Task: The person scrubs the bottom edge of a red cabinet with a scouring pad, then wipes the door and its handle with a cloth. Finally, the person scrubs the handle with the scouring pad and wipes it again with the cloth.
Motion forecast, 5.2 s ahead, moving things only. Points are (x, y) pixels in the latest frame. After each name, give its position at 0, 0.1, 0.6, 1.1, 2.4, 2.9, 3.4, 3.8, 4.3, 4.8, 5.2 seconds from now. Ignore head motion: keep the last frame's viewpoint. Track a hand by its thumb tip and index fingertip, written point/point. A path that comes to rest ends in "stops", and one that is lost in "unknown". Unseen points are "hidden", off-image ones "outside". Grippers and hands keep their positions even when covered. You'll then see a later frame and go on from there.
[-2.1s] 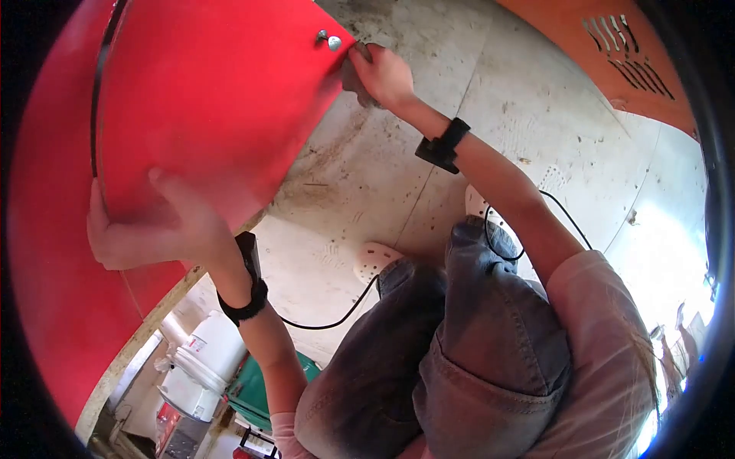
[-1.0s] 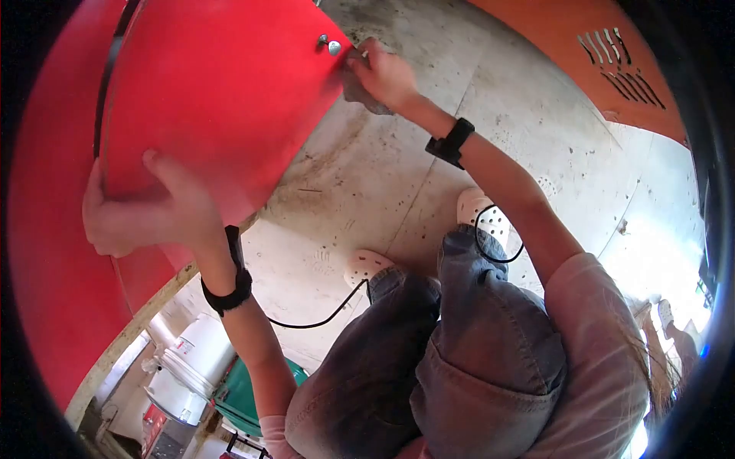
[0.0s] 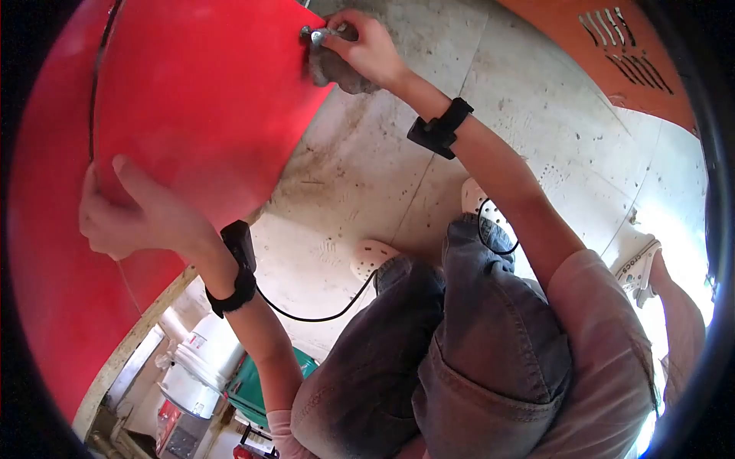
gray-brown scouring pad: (338, 67) (341, 66) (353, 59) (363, 65) (349, 54) (354, 52) (357, 54) (329, 18) (366, 69) (329, 42) (342, 73)
red cabinet door with metal knob: (201, 98) (200, 99) (206, 91) (208, 86) (207, 80) (208, 79) (198, 88) (192, 102) (182, 126) (178, 130) (194, 118)
left hand: (119, 150)/(96, 164) (120, 152)/(97, 166) (121, 132)/(94, 165) (120, 137)/(101, 175) (120, 133)/(100, 171) (124, 130)/(98, 173) (131, 137)/(104, 180) (133, 132)/(103, 173) (135, 130)/(98, 168) (140, 133)/(103, 164) (140, 124)/(100, 160)
right hand: (320, 40)/(332, 31) (326, 38)/(336, 33) (344, 44)/(351, 40) (346, 44)/(353, 37) (331, 39)/(335, 31) (337, 45)/(340, 32) (331, 29)/(337, 17) (311, 53)/(308, 45) (341, 33)/(351, 29) (310, 36)/(312, 23) (330, 27)/(325, 32)

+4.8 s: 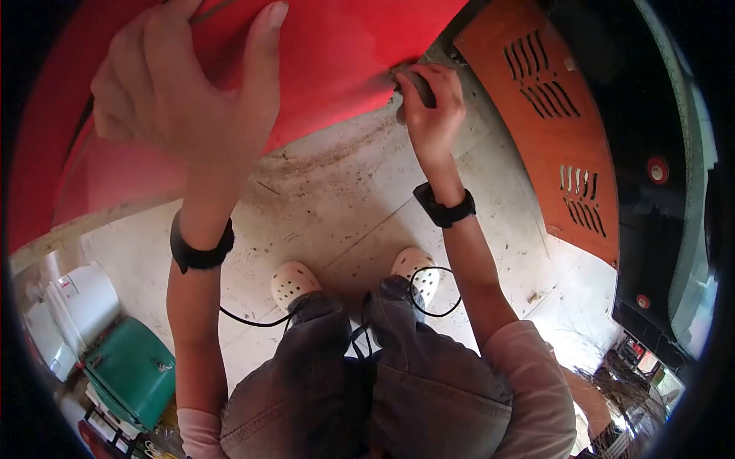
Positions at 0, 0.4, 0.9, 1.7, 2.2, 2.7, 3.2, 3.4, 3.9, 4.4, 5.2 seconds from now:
gray-brown scouring pad: (413, 92) (390, 117) (370, 111) (401, 93) (384, 112) (386, 102) (376, 109) (378, 94) (386, 97) (311, 116) (409, 86)
red cabinet door with metal knob: (304, 57) (316, 61) (319, 45) (328, 50) (328, 50) (323, 51) (314, 55) (316, 53) (320, 47) (339, 43) (326, 32)
left hand: (262, 18)/outside (270, 12)/outside (259, 4)/(171, 1) (271, 9)/(192, 8) (267, 12)/(189, 12) (276, 10)/(194, 3) (284, 10)/(199, 2) unknown
right hand: (405, 76)/(415, 69) (412, 78)/(402, 77) (386, 88)/(368, 80) (394, 84)/(407, 85) (384, 99)/(396, 97) (387, 84)/(393, 84) (398, 77)/(408, 80) (374, 81)/(382, 81) (389, 76)/(402, 75) (295, 143)/(294, 127) (424, 57)/(439, 55)

